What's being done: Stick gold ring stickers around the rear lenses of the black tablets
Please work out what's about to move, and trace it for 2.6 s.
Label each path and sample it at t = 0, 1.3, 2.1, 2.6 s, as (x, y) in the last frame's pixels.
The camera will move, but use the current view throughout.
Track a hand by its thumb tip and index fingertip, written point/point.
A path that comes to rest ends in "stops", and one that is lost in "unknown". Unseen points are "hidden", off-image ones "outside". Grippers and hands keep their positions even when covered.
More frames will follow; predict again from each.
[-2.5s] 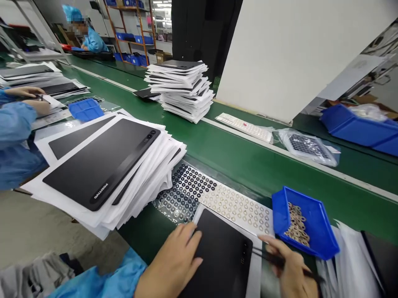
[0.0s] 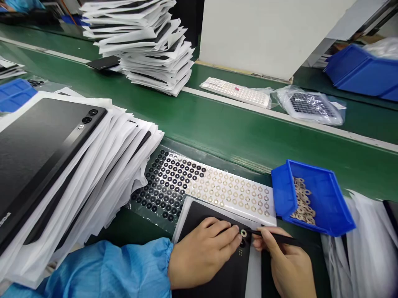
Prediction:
black tweezers: (281, 238) (284, 240) (272, 243) (276, 247)
black tablet with white liner sheet: (213, 255) (220, 264) (222, 268) (221, 270)
gold ring sticker: (244, 233) (246, 234) (246, 235) (249, 241)
left hand: (233, 252)/(243, 237) (232, 247)/(247, 234) (237, 214)/(232, 217) (238, 211)/(233, 217)
right hand: (260, 228)/(256, 234) (270, 229)/(262, 230) (257, 237)/(252, 239) (249, 243)/(244, 239)

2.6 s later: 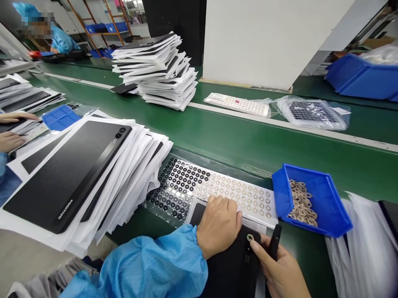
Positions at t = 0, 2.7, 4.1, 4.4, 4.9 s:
black tweezers: (274, 242) (248, 215) (215, 179) (258, 221) (258, 222)
black tablet with white liner sheet: (223, 257) (206, 248) (206, 248) (202, 261) (203, 267)
left hand: (238, 209)/(235, 215) (184, 201)/(188, 202) (183, 187)/(191, 179) (200, 231)/(207, 228) (203, 237)/(210, 230)
right hand: (249, 238)/(246, 236) (218, 209)/(222, 210) (204, 186)/(211, 191) (239, 225)/(249, 233) (241, 228)/(250, 237)

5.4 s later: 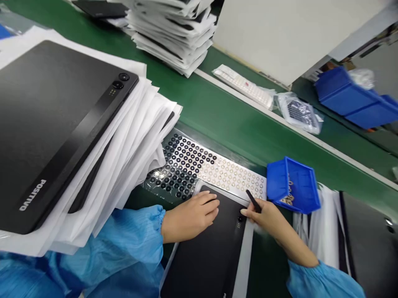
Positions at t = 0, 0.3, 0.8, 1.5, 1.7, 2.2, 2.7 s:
black tweezers: (253, 201) (266, 216) (250, 250) stops
black tablet with white liner sheet: (208, 247) (208, 249) (216, 242) (216, 243) (217, 243) (215, 246) (216, 246)
left hand: (213, 217)/(219, 211) (212, 217)/(220, 213) (246, 213)/(246, 216) stops
right hand: (243, 210)/(251, 216) (251, 216)/(246, 209) (264, 248)/(249, 224) stops

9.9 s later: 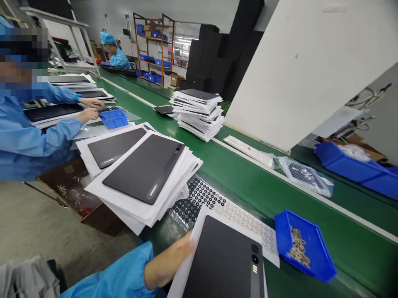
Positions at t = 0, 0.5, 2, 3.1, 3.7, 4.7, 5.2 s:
black tweezers: hidden hidden (282, 261) (280, 264) (281, 268) (284, 277) hidden
black tablet with white liner sheet: (225, 265) (231, 276) (230, 261) (229, 266) (228, 270) (232, 277) (229, 269)
left hand: (196, 245)/(207, 243) (220, 250)/(226, 238) (240, 255)/(244, 250) (241, 261)/(246, 256) (241, 262)/(250, 255) (239, 258)/(248, 256) (238, 259)/(247, 253)

